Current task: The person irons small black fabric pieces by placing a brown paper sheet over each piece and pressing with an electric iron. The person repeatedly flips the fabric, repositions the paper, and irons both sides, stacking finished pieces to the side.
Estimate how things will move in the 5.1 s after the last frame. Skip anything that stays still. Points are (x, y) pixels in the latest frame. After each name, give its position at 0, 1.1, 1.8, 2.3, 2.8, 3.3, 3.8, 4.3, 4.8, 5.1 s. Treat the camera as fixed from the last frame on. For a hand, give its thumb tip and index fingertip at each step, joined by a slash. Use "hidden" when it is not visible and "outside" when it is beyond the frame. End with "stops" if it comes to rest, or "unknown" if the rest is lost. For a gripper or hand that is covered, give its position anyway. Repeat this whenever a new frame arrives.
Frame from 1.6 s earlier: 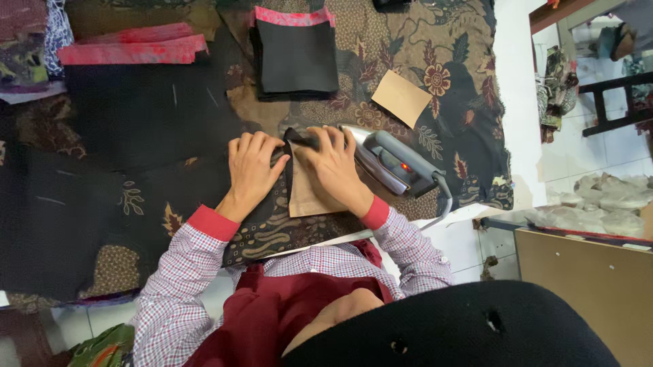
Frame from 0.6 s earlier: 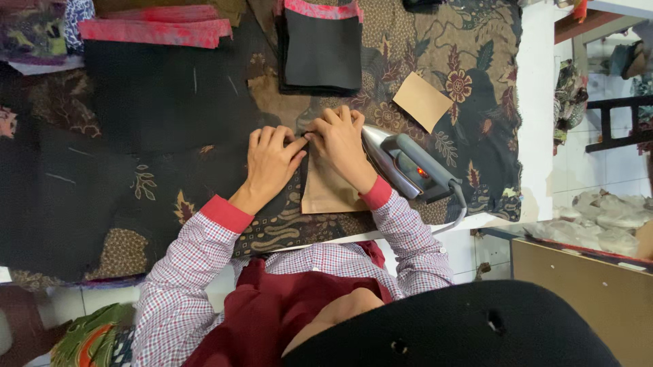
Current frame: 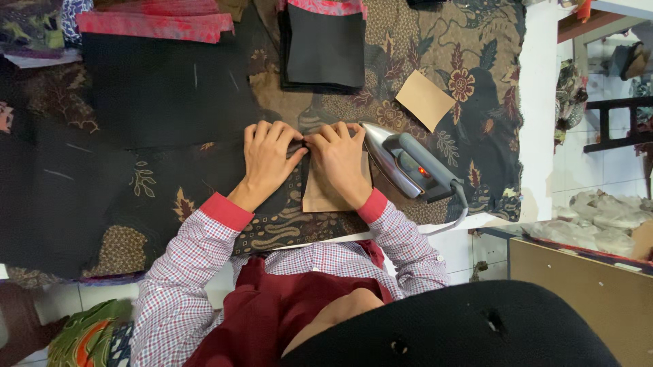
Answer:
grey electric iron: (410, 165) (361, 128) (368, 145) (487, 121) (511, 108) stops
small tan paper card: (424, 100) (424, 100) (424, 100) (424, 100) (424, 100) (361, 131) (357, 153) (328, 151) (413, 131) (413, 131)
black fabric piece with pink trim: (306, 146) (325, 152) (342, 158) (382, 144) stops
left hand: (304, 151)/(298, 136) (304, 149)/(299, 147) (295, 153)/(305, 144) (305, 160)/(303, 146) (320, 182)/(322, 174) (323, 182)/(325, 175) (310, 163)/(305, 160) (289, 145)/(298, 135) (294, 147)/(304, 138) (293, 148)/(301, 137)
right hand: (311, 144)/(308, 136) (328, 136)/(356, 123) (343, 156)/(363, 142) (497, 114)/(498, 112) (417, 134)/(438, 114) (357, 157)/(345, 127) (363, 171)/(342, 151) (323, 168)/(310, 148) (361, 196)/(362, 167) (369, 209)/(357, 195)

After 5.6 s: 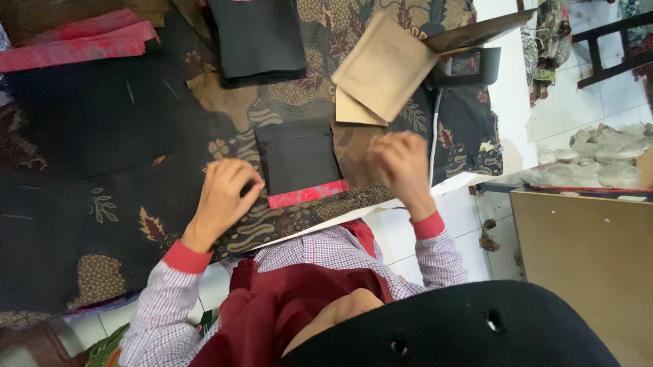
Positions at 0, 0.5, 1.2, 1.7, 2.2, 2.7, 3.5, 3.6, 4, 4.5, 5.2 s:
grey electric iron: (467, 55) (467, 55) (467, 55) (467, 55) (467, 55) (467, 55) (467, 55) (467, 55) (467, 55) (467, 55) (438, 86)
black fabric piece with pink trim: (301, 164) (306, 167) (298, 122) (257, 28) (252, 30) (244, 34) (246, 37) (245, 43) (233, 53) stops
black fabric piece with pink trim: hidden hidden hidden hidden hidden hidden hidden hidden hidden (114, 113) (263, 179)
left hand: (260, 186)/(256, 181) (263, 207)/(273, 198) (247, 108)/(247, 104) outside outside (259, 88)/(255, 72) (235, 82)/(233, 77) (230, 90)/(230, 85) (111, 62)/(103, 47) (92, 80)/(82, 80) (262, 136)/(253, 132)
right hand: (376, 158)/(371, 149) (340, 197)/(336, 183) (340, 102)/(335, 100) outside outside (306, 72)/(313, 59) (312, 72)/(307, 65) (312, 76)/(301, 68) (386, 112)/(385, 101) (461, 104)/(494, 93) (441, 82)/(457, 85)

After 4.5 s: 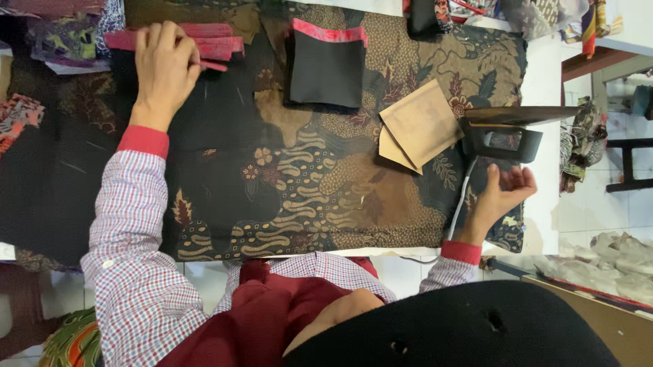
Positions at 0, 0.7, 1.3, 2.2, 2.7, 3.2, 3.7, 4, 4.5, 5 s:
grey electric iron: (504, 134) (475, 142) (367, 188) (501, 138) stops
large brown paper sheet: (421, 123) (421, 123) (421, 123) (421, 123) (425, 117) (413, 107) (322, 158) stops
black fabric piece with pink trim: (199, 97) (303, 183) (300, 182) (301, 178) (349, 126) (322, 165) (319, 127) stops
left hand: (194, 67)/(189, 64) (316, 145)/(309, 140) (311, 140)/(303, 136) (304, 157)/(304, 138) (341, 150)/(347, 138) (329, 210)/(331, 200) (290, 180)/(294, 149) (295, 192)/(299, 150) (295, 200)/(297, 152) (296, 200)/(298, 151)
right hand: (492, 167)/(524, 164) (480, 139)/(493, 146) (352, 184)/(371, 181) (473, 167)/(492, 166) (401, 145)/(411, 129) (416, 169)/(409, 139) (340, 199)/(321, 179) (340, 200)/(319, 182) (334, 202)/(331, 178) (343, 199)/(339, 179)

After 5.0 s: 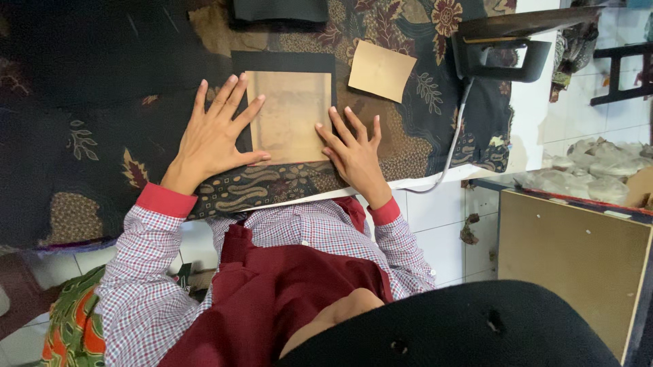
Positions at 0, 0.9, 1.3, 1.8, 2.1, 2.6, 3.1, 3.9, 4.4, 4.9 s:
grey electric iron: (506, 48) (506, 48) (506, 48) (506, 48) (506, 48) (506, 48) (506, 48) (401, 157) (366, 176) (358, 133)
black fabric piece with pink trim: (284, 62) (284, 62) (284, 62) (284, 62) (301, 65) (304, 65) (308, 64) (291, 67) stops
left hand: (270, 159)/(263, 96) (261, 146)/(260, 101) (264, 156)/(261, 102) (302, 156)/(319, 115) (306, 150)/(325, 118) (324, 154)/(355, 116) (317, 155)/(344, 127) (315, 159)/(336, 134) (314, 163)/(336, 132) (312, 131)/(323, 115)
right hand: (324, 149)/(318, 126) (319, 156)/(318, 124) (323, 151)/(318, 125) (330, 150)/(328, 122) (338, 156)/(357, 132) (341, 159)/(356, 141) (356, 163)/(365, 144) (411, 140)/(423, 145) (363, 157)/(384, 163) (358, 113)/(381, 115)

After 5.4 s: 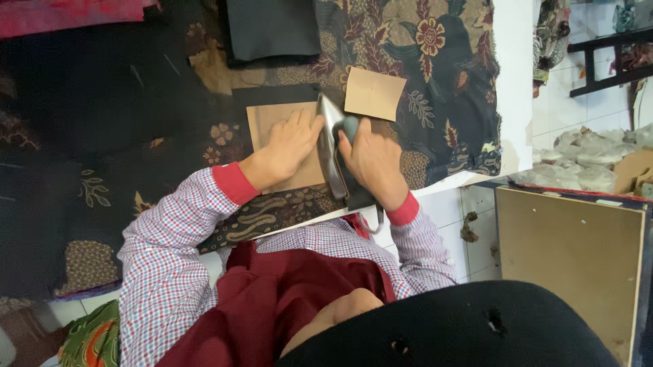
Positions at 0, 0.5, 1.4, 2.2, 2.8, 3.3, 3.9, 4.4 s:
grey electric iron: (343, 153) (437, 131) (461, 57) stops
small tan paper card: (374, 94) (374, 94) (367, 106) (316, 88) (371, 63) stops
left hand: (301, 146)/(319, 116) (298, 154)/(325, 125) (298, 157)/(324, 127) (287, 160)/(291, 118) (253, 164)/(255, 125) (245, 174)/(231, 153) (246, 187)/(245, 150) (259, 181)/(253, 138)
right hand: (340, 134)/(363, 134) (445, 141)/(453, 136) (385, 126)/(364, 98) (334, 98)/(312, 84) (281, 175)/(267, 146) stops

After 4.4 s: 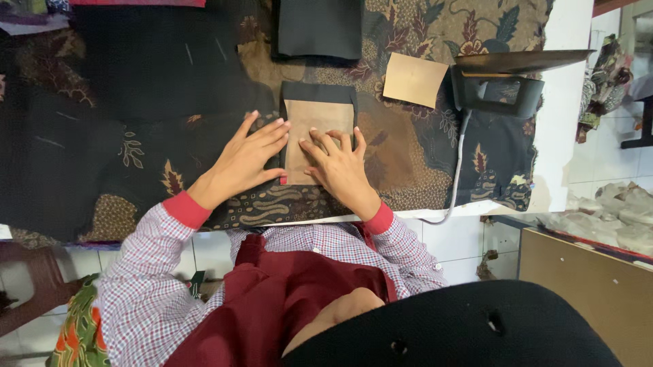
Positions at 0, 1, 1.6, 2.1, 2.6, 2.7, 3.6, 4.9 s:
grey electric iron: (501, 85) (421, 137) (321, 207) (308, 194) (306, 181) (308, 177) (302, 152) (506, 85)
black fabric piece with pink trim: (318, 93) (310, 98) (299, 104) (305, 105) (319, 114) (312, 121) stops
left hand: (285, 175)/(288, 134) (288, 173)/(297, 131) (287, 153)/(298, 128) (283, 137)/(297, 128) (296, 124)/(300, 125) (292, 114)/(299, 119) (301, 81)/(299, 79) (316, 162)/(316, 156)
right hand: (308, 171)/(302, 141) (431, 140)/(432, 121) (309, 209)/(332, 198) (298, 191)/(321, 184) (298, 167)/(321, 166) (298, 162)/(321, 161) (292, 131)/(316, 132) (482, 119)/(499, 110)

